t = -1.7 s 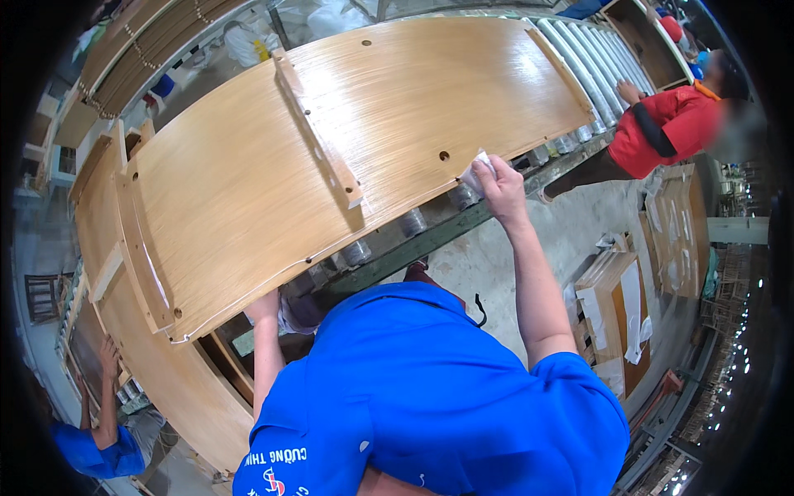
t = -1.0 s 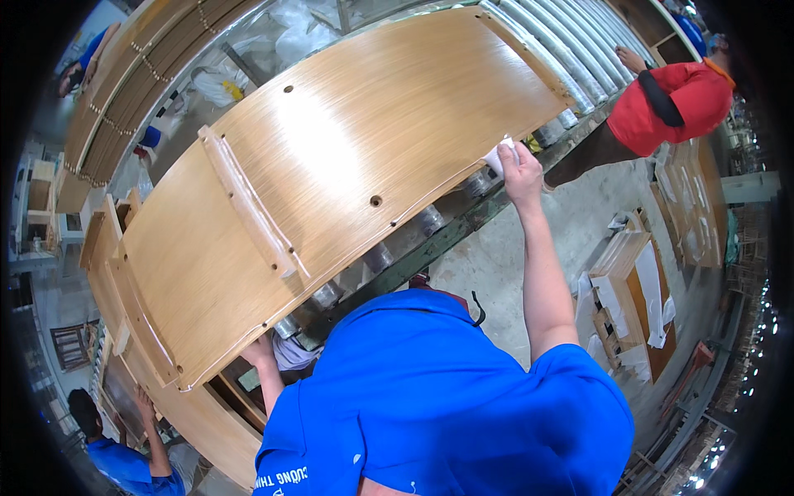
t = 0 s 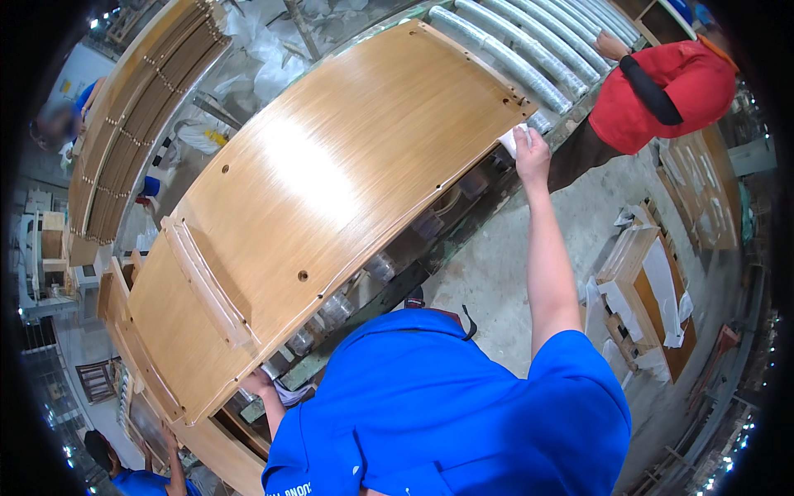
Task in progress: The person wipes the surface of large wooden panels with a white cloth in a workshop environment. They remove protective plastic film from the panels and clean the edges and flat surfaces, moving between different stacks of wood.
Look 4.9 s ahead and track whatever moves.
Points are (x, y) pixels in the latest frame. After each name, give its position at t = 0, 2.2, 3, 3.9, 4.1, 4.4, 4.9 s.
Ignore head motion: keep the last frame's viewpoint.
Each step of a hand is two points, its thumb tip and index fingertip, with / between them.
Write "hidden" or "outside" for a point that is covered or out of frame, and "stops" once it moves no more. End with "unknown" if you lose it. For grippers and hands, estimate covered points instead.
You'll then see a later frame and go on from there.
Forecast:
white wiping cloth: (512, 140) (539, 274) (176, 391) (151, 327) (145, 309) (143, 302) (144, 302)
large wooden panel with battens: (254, 236) (177, 396) (212, 422) stops
left hand: (247, 352)/(241, 355) (253, 395)/(245, 388) (239, 374)/(230, 371) stops
right hand: (517, 125)/(516, 130) (549, 274)/(531, 236) (171, 395)/(175, 387) (152, 337)/(151, 320) (146, 319)/(145, 302) (142, 310)/(142, 294) (141, 311)/(141, 294)

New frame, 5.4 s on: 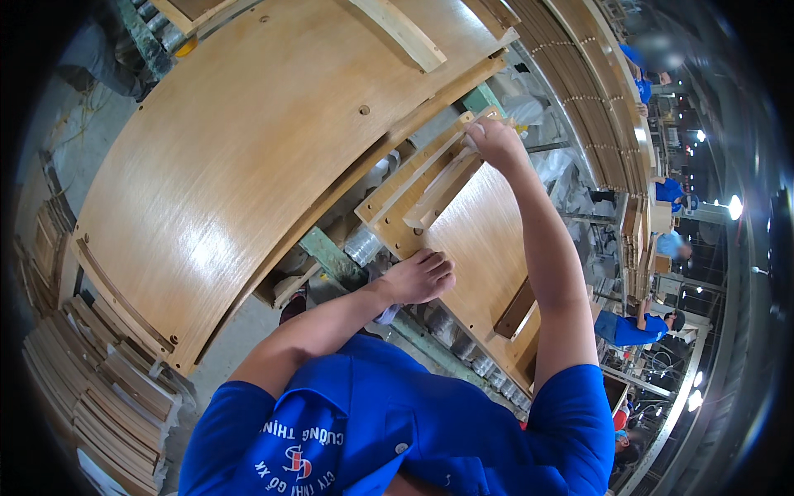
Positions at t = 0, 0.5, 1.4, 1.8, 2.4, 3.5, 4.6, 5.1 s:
white wiping cloth: (474, 136) (460, 155) (412, 225) (422, 251) (428, 265) (486, 339) (536, 323) (556, 259)
left hand: (442, 284)/(448, 276) (444, 284)/(449, 279) (444, 297)/(452, 292) (345, 322)/(350, 318) (332, 313)/(337, 311) (457, 296)/(460, 297) (497, 250)/(509, 234) (499, 257)/(510, 242)
right hand: (468, 124)/(477, 128) (452, 146)/(462, 146) (402, 217)/(415, 210) (417, 243)/(425, 236) (431, 259)/(434, 258) (494, 336)/(489, 334) (545, 321)/(541, 316) (560, 259)/(554, 260)

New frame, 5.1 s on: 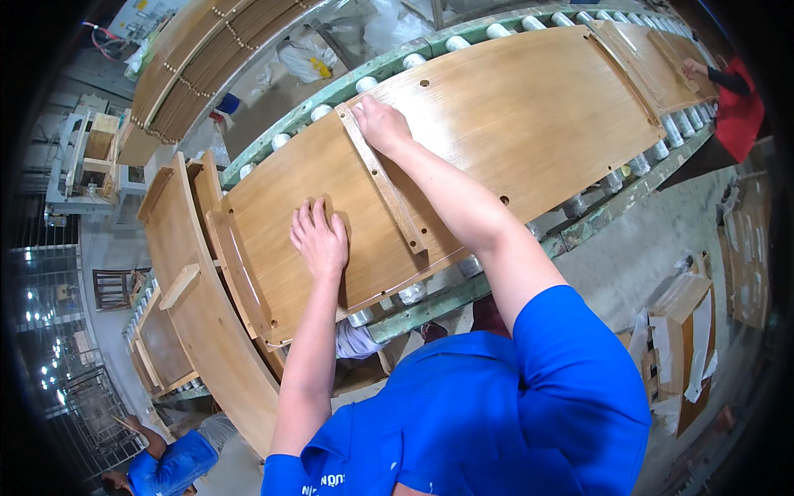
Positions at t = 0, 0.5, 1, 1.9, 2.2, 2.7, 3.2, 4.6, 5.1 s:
white wiping cloth: (360, 112) (425, 232) (406, 146) (373, 118) (395, 154) (438, 220) (441, 236) (549, 208) (595, 178)
right hand: (354, 110)/(367, 111) (422, 225)/(430, 225) (398, 141)/(398, 131) (368, 114)/(379, 114) (389, 150)/(397, 149) (430, 215)/(435, 211) (433, 234)/(440, 227) (551, 201)/(547, 196) (600, 169)/(596, 168)

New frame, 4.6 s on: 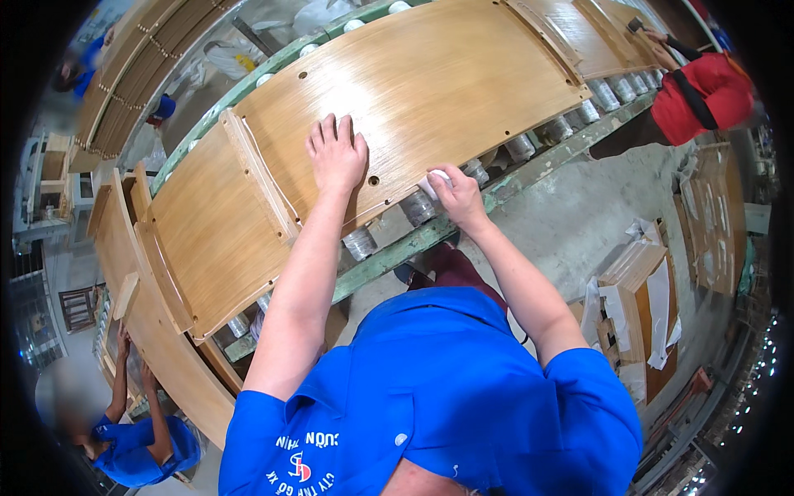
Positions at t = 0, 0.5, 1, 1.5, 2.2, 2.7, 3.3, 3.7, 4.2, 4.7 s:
white wiping cloth: (433, 184) (493, 147) (519, 134) (564, 115) (586, 103) (592, 60) (500, 4) (520, 26) (567, 78) (559, 32)
left hand: (359, 136)/(346, 117) (355, 137)/(343, 118) (351, 141)/(340, 121) (346, 144)/(338, 123) (459, 86)/(454, 72) (466, 73)/(460, 58) (457, 81)/(453, 65) stops
right hand: (433, 176)/(432, 172) (497, 137)/(496, 136) (520, 124)/(519, 126) (568, 105)/(565, 107) (590, 95)/(586, 97) (594, 55)/(586, 55) outside/(498, 3) (521, 19)/(521, 26) (569, 72)/(568, 80) (559, 24)/(554, 30)

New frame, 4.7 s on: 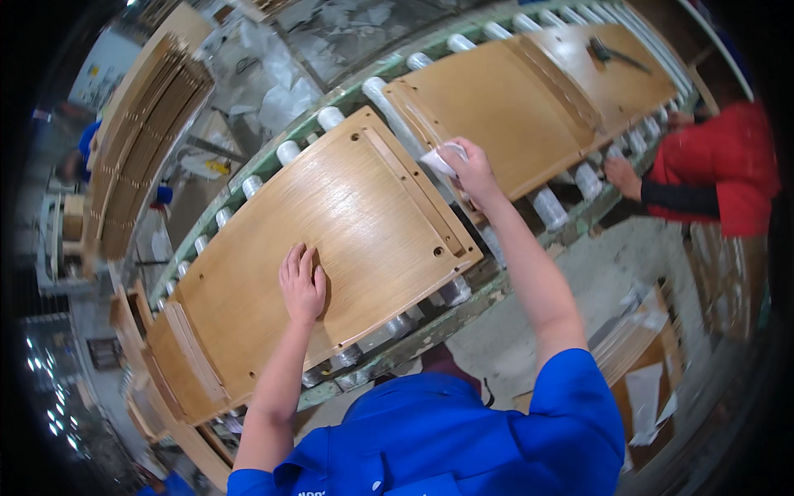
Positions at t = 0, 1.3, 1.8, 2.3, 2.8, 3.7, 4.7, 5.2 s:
white wiping cloth: (443, 159) (412, 141) (432, 166) (483, 229) (494, 252) outside outside (552, 481)
left hand: (319, 268)/(312, 250) (322, 267)/(314, 250) (323, 264)/(314, 247) (322, 263)/(313, 245) (321, 257)/(313, 239) (514, 389)/(521, 382) (599, 424)/(599, 418) (553, 401)/(552, 389)
right hand: (439, 148)/(438, 154) (401, 133)/(411, 134) (424, 157)/(434, 157) (475, 218)/(483, 217) (498, 245)/(502, 244) outside outside (552, 477)/(556, 478)

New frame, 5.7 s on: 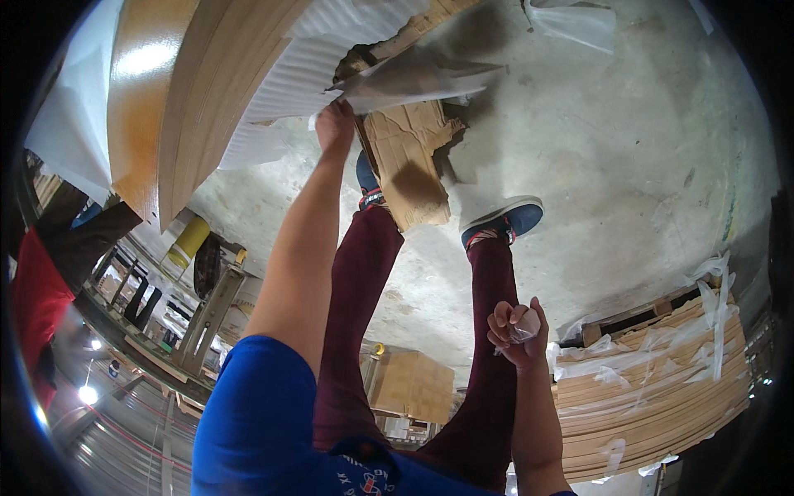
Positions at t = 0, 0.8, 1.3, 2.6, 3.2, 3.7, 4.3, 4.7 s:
white wiping cloth: (524, 326) (523, 313) (522, 324) (652, 440) (749, 351) (733, 263) hidden hidden
white foam wrap piece: (409, 84) (406, 161) (383, 166) (275, 385) (678, 178) (527, 81) hidden hidden
left hand: (358, 112)/(345, 105) (378, 123)/(371, 136) (351, 120)/(345, 122) (309, 307)/(310, 296) (690, 118)/(680, 70) (530, 41)/(526, 30) unknown
right hand: (535, 298)/(517, 325) (537, 286)/(514, 312) (540, 296)/(517, 318) (682, 410)/(655, 443) (756, 320)/(754, 350) (738, 244)/(736, 264) unknown

